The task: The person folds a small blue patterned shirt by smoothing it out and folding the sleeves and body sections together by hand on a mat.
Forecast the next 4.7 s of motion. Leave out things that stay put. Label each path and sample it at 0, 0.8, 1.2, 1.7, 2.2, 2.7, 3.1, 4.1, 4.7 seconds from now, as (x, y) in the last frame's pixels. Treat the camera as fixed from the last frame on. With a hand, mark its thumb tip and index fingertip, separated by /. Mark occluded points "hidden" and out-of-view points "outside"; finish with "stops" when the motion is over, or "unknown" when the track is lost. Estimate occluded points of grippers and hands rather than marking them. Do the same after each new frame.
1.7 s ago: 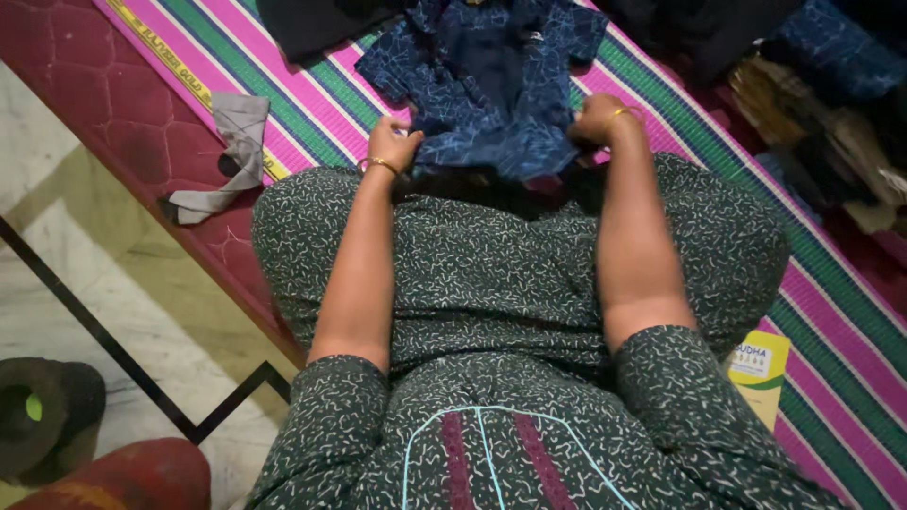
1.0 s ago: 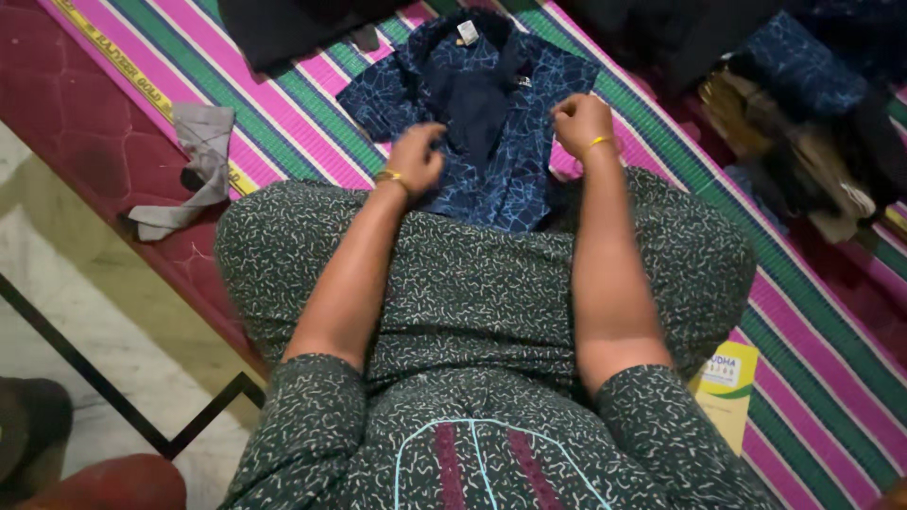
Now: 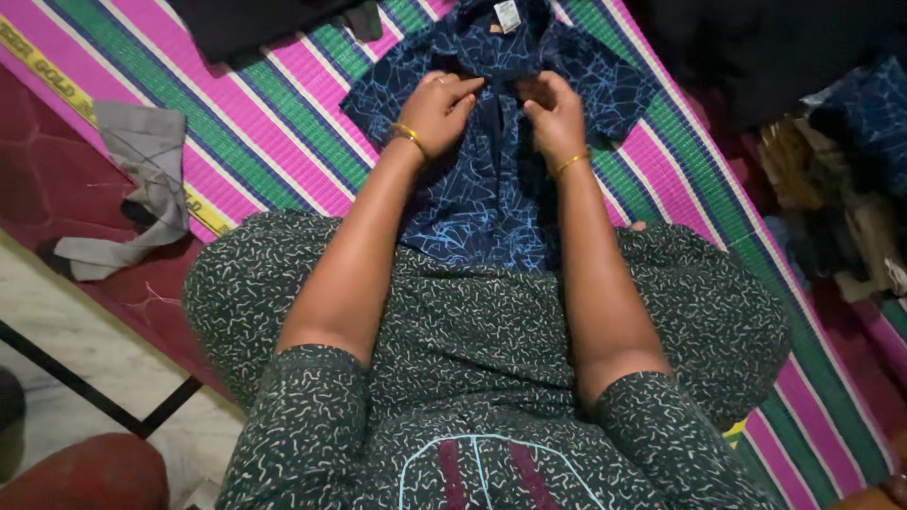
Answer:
left hand: (470, 101)/(477, 81) (490, 136)/(481, 83) (473, 121)/(481, 80) (476, 126)/(476, 114) (477, 130)/(470, 130) (480, 132)/(476, 128) (479, 136)/(476, 134) (478, 141)/(476, 138) (478, 143)/(469, 139)
right hand: (526, 105)/(527, 77) (512, 115)/(538, 77) (506, 110)/(519, 94) (518, 126)/(525, 109) (521, 133)/(524, 117) (525, 132)/(530, 130) (522, 141)/(526, 135) (519, 145)/(529, 134) (522, 162)/(537, 148)

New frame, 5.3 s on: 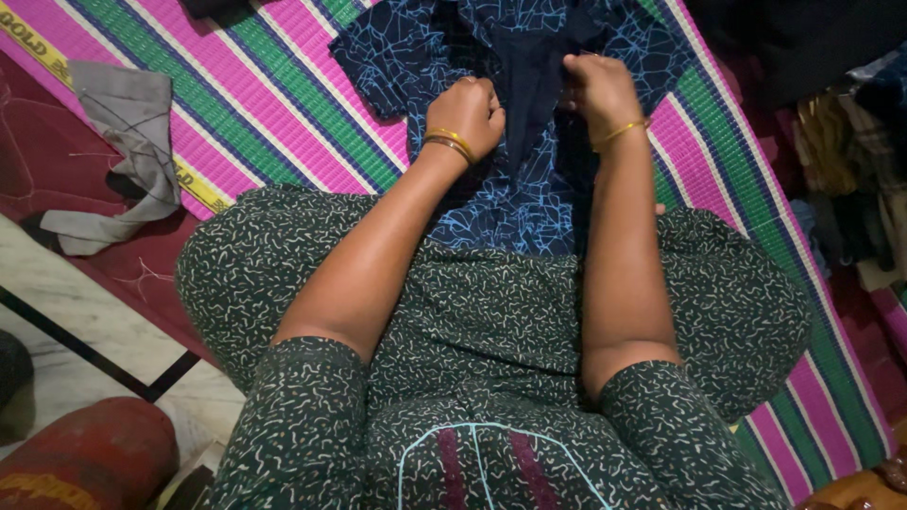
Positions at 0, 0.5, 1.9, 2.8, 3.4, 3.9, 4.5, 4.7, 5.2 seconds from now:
small blue patterned shirt: (519, 113) (518, 118) (515, 119) (514, 124) (514, 124) (513, 132) (506, 141) stops
left hand: (498, 110)/(488, 109) (494, 111)/(486, 112) (493, 114)/(488, 117) (496, 96)/(506, 30) (501, 83)/(508, 51) (504, 99)/(494, 106) (491, 118)/(484, 122) (489, 119)/(485, 123) (493, 126)/(486, 126)
right hand: (569, 57)/(570, 73) (575, 66)/(570, 78) (548, 61)/(558, 68) (542, 62)/(554, 71) (536, 64)/(547, 68) (530, 89)/(535, 100) (513, 128)/(526, 123) (502, 132)/(522, 123) (521, 131)/(526, 127)

